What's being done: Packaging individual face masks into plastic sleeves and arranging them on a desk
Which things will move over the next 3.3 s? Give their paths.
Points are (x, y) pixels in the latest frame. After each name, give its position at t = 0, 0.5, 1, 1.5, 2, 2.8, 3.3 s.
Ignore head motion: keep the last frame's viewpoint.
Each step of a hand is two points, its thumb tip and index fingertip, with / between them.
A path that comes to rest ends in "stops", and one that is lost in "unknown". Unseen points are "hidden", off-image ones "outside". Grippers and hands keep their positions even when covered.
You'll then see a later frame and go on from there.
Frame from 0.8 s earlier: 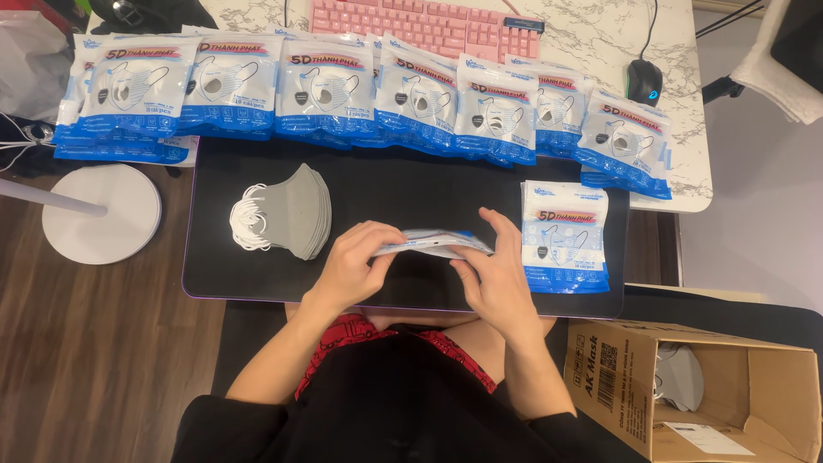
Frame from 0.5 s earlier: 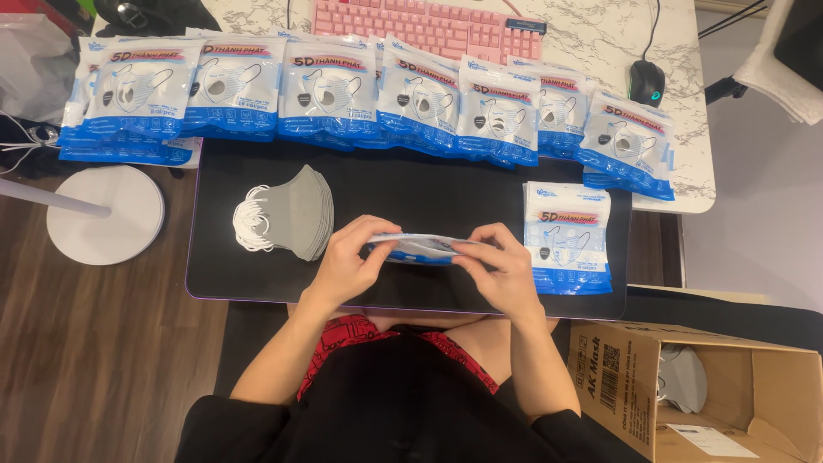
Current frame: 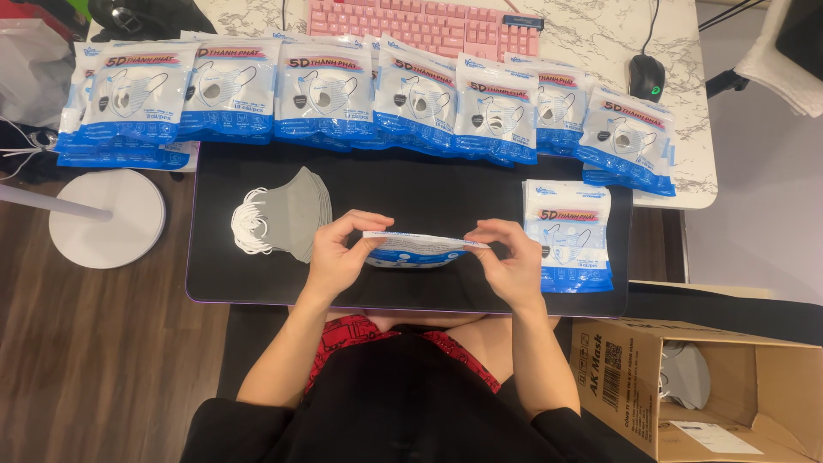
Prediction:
blue and white plastic mask sleeve: (418, 250) (418, 252) (416, 257) stops
left hand: (386, 234)/(385, 230) (396, 236)/(395, 239) (396, 239)/(397, 242) (404, 244)/(405, 247) (412, 248)/(413, 248) (415, 253)/(410, 258) (395, 245)/(387, 250)
right hand: (468, 241)/(478, 225) (450, 246)/(450, 240) (442, 247)/(449, 242) (435, 245)/(436, 250) (424, 246)/(424, 251) (418, 251)/(417, 255) (434, 245)/(440, 252)

